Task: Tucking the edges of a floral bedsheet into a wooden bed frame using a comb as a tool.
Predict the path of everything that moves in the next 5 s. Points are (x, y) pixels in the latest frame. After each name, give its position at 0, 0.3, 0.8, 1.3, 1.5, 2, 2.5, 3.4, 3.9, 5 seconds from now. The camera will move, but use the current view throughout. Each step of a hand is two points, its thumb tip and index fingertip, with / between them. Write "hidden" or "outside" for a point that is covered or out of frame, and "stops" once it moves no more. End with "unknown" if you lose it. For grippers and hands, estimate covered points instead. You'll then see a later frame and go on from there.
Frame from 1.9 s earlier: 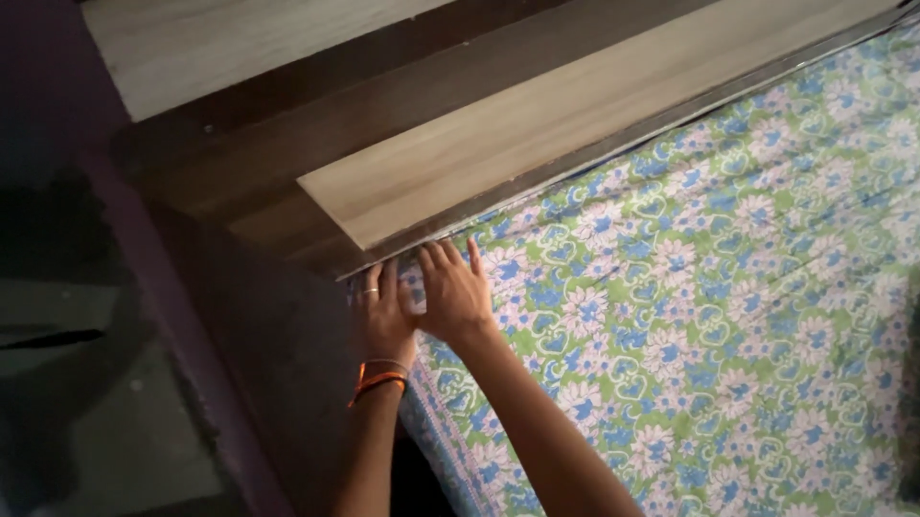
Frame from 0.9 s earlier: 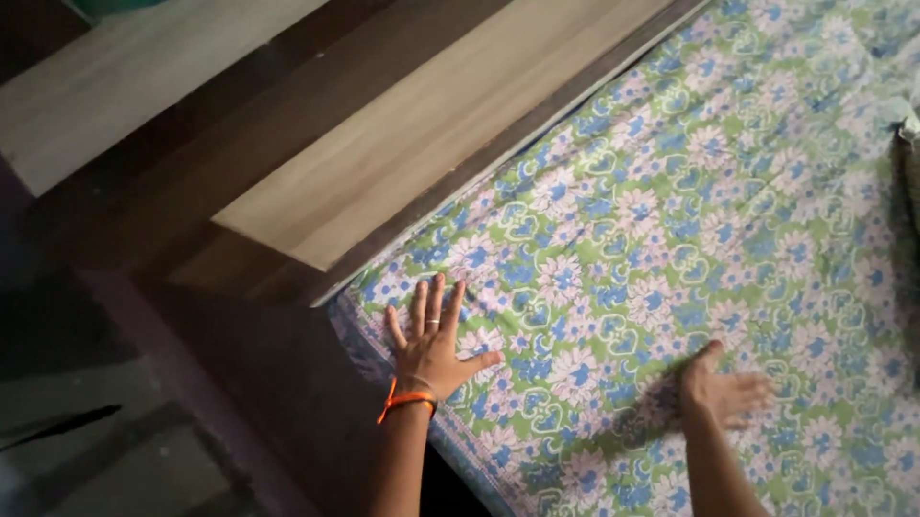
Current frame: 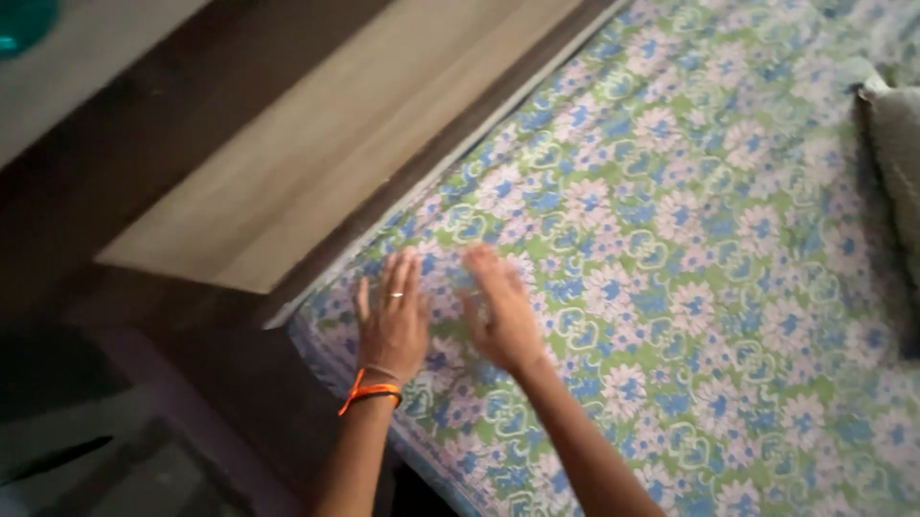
floral bedsheet: (647, 273) (684, 294) (670, 316) (698, 306) (713, 300) (684, 282) (654, 268) (649, 291) (641, 288) (640, 291)
left hand: (426, 298)/(415, 257) (639, 333)/(642, 281) (756, 411)/(779, 366) (691, 277)/(674, 222) (639, 255)/(612, 207) (507, 273)/(467, 232) (413, 341)/(373, 308) (469, 349)/(463, 309) (363, 419)/(349, 373) (330, 376)/(324, 328)
right hand: (463, 297)/(469, 252) (708, 298)/(748, 276) (834, 391)/(888, 412) (727, 299)/(782, 289) (706, 279)/(743, 260) (572, 247)/(603, 213) (418, 318)/(427, 271) (478, 335)/(503, 293) (379, 471)/(368, 414) (329, 464)/(309, 422)

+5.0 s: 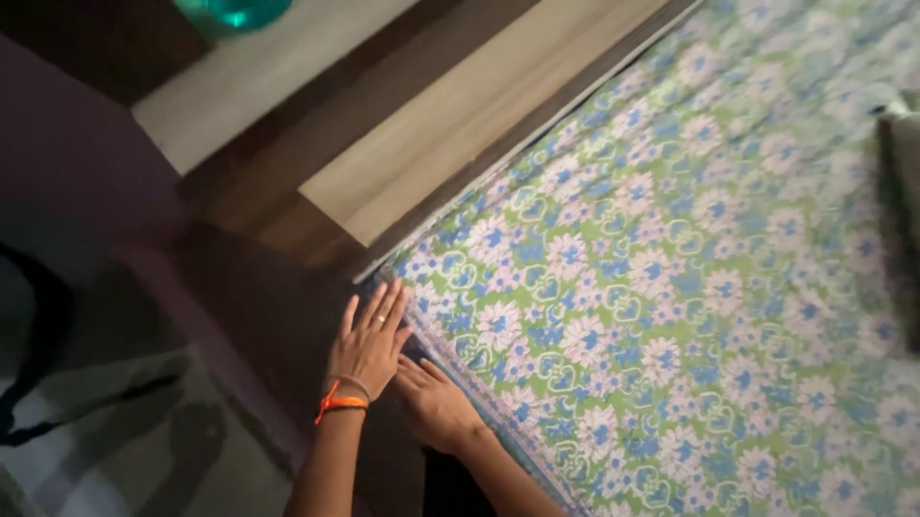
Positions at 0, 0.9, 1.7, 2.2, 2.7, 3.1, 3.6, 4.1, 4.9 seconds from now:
floral bedsheet: (683, 273) (742, 309) stops
left hand: (410, 329)/(407, 288) (662, 401)/(662, 358) outside outside outside outside outside outside outside
right hand: (402, 405)/(387, 368) (746, 447)/(767, 403) outside outside outside outside outside outside outside

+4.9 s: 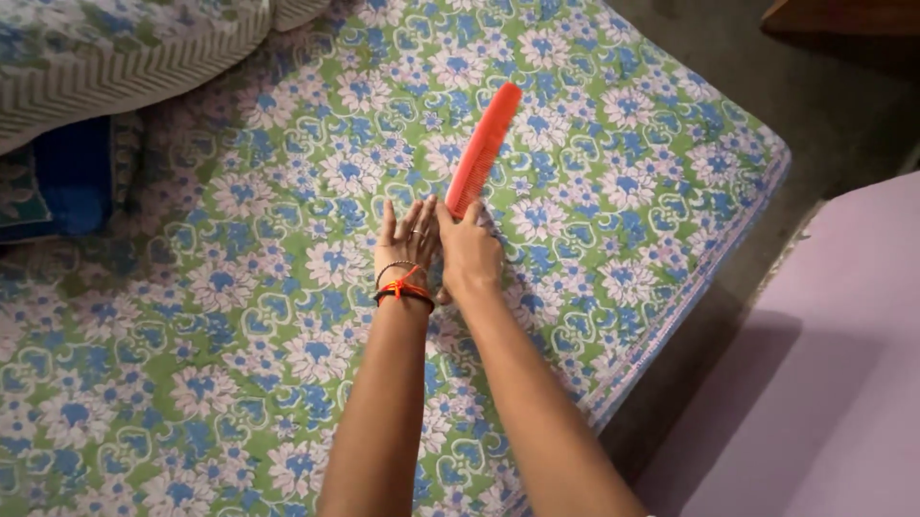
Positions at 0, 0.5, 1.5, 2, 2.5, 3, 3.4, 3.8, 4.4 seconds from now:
orange-red plastic comb: (483, 149) (457, 160) (215, 374) outside outside outside outside outside outside
left hand: (426, 249)/(442, 207) (437, 276)/(443, 236) (231, 363)/(242, 347) outside outside outside outside outside outside
right hand: (459, 251)/(444, 202) (464, 263)/(447, 226) (257, 372)/(227, 381) outside outside outside outside outside outside

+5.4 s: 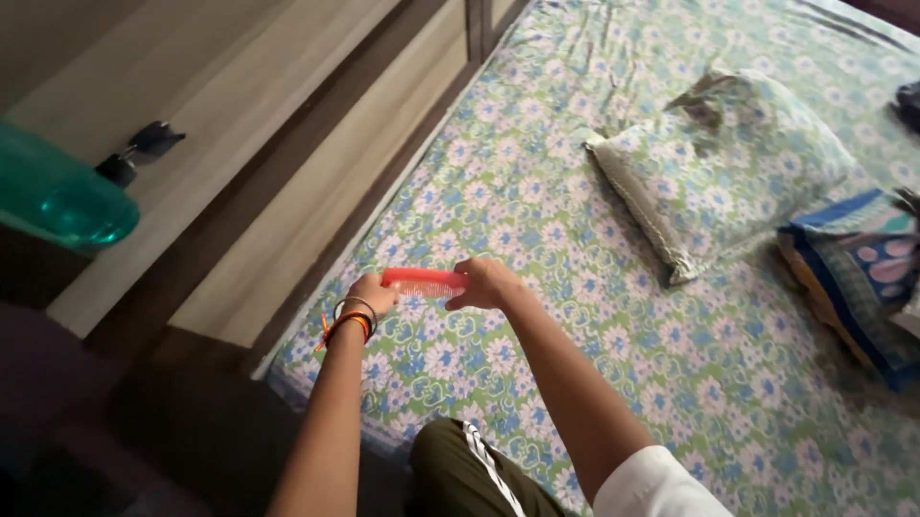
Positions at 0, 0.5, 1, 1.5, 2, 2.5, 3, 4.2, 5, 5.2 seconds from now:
orange-red plastic comb: (437, 281) (420, 282) (404, 282) (409, 282) (405, 272) (409, 274) (419, 267) (400, 251) (375, 232) (367, 239)
floral bedsheet: (611, 258) (611, 258) (611, 258) (611, 258) (611, 258) (611, 258) (611, 258) (611, 258) (447, 255) (437, 261)
left hand: (398, 283)/(392, 284) (390, 298)/(379, 296) (376, 305)/(372, 304) (388, 311)/(380, 302) (408, 304)/(377, 281) (426, 311)/(382, 281) (440, 304)/(392, 272) (435, 281)/(374, 276) (445, 268)/(366, 286) (443, 269)/(363, 280)
right hand: (449, 310)/(457, 285) (449, 282)/(446, 281) (435, 265)/(419, 264) (431, 261)/(406, 259) (412, 283)/(397, 241) (420, 302)/(409, 243) (427, 294)/(413, 239) (407, 254)/(390, 229) (398, 210)/(382, 216) (380, 219)/(366, 229)

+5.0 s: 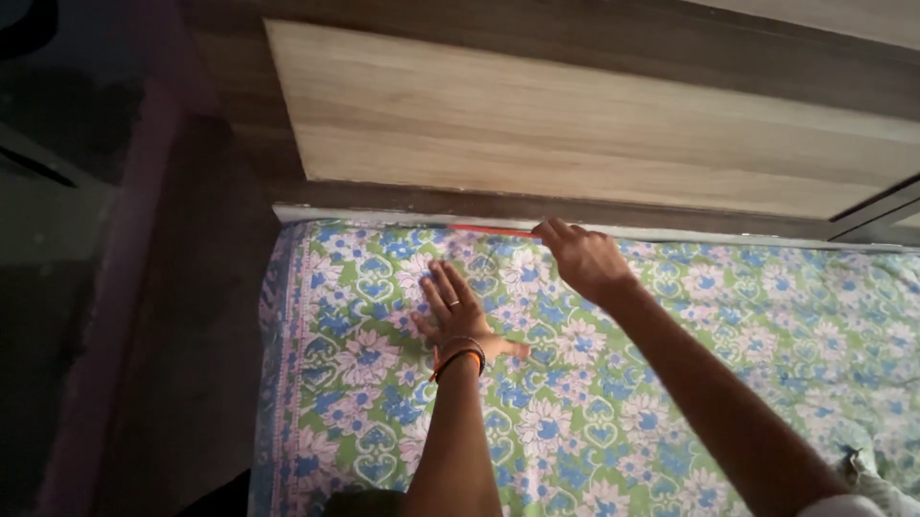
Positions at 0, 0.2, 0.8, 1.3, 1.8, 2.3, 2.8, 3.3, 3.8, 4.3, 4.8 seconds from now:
orange-red plastic comb: (515, 233) (504, 227) (474, 223) (472, 224) (476, 222) (409, 219) (375, 210) (412, 209) (519, 268) (525, 267) (529, 276)
floral bedsheet: (604, 373) (606, 374) (599, 379) (584, 372) (575, 365) (560, 359) (544, 358) (543, 355) (575, 361) stops
right hand: (562, 243)/(541, 229) (541, 226)/(515, 218) (501, 217)/(500, 220) (504, 220)/(497, 220) (508, 217)/(479, 212) (436, 224)/(417, 203) (416, 204)/(404, 209) (455, 212)/(449, 199) (549, 266)/(544, 259) (537, 247)/(532, 244) (541, 259)/(541, 261)

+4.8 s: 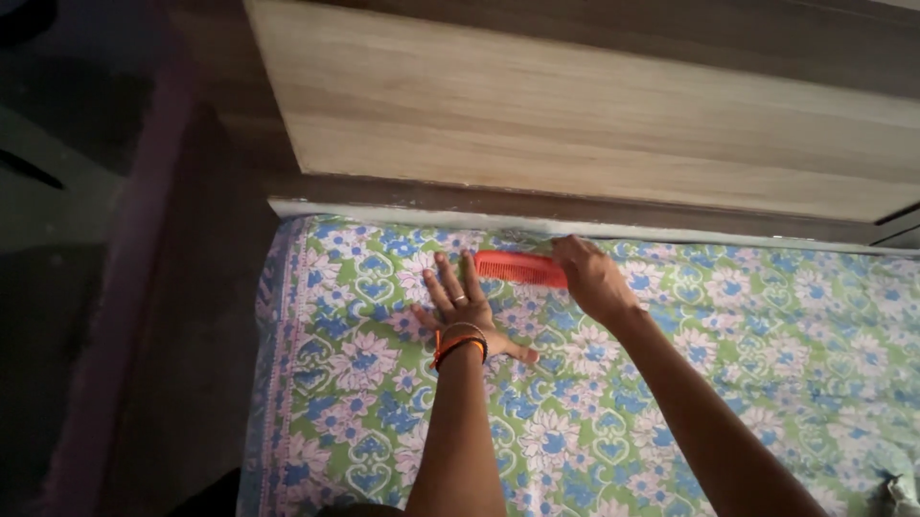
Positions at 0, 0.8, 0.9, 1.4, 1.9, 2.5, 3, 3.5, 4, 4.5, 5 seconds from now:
orange-red plastic comb: (543, 270) (543, 270) (543, 270) (543, 270) (543, 270) (543, 270) (543, 270) (543, 270) (543, 270) (535, 295) (553, 275)
left hand: (536, 360)/(460, 252) (532, 362)/(459, 253) (532, 362)/(459, 252) (531, 360)/(457, 253) (533, 352)/(457, 255) (546, 320)/(474, 279) (574, 357)/(503, 296) (588, 369)/(502, 297) stops
right hand: (559, 258)/(559, 260) (562, 252)/(553, 255) (558, 249)/(548, 252) (530, 246)/(545, 239) (536, 239)/(543, 236) (539, 239)/(544, 236) (537, 241)/(539, 239) (540, 243)/(546, 250) (546, 245)/(547, 251) (562, 313)/(560, 296) (575, 273)/(566, 268)

